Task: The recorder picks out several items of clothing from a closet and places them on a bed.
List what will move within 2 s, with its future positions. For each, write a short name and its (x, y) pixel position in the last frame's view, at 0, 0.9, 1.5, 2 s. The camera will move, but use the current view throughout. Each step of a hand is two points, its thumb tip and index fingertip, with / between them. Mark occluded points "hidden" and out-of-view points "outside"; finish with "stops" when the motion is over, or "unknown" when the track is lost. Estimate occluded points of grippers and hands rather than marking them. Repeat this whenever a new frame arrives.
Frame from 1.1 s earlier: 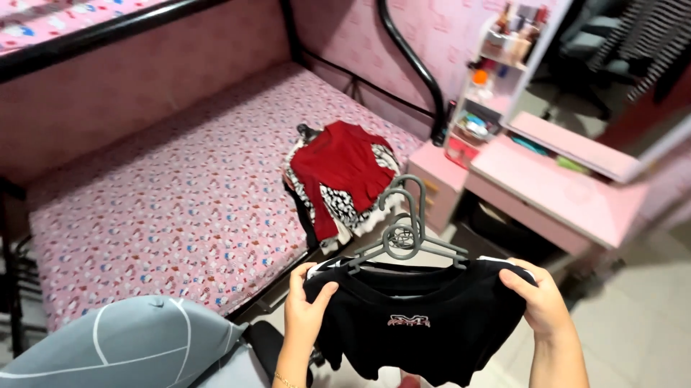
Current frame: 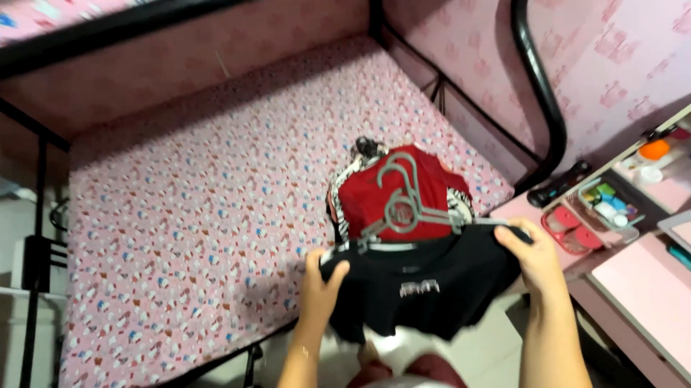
bunch of black shirts on gray hangers: (421, 286) (391, 197) (394, 214) (395, 216)
left hand: (346, 263)/(327, 252) (345, 178)/(332, 177) (360, 208)/(348, 201) (362, 209)/(350, 204)
right hand: (500, 231)/(500, 228) (421, 159)/(424, 149) (415, 188)/(416, 172) (417, 194)/(417, 179)

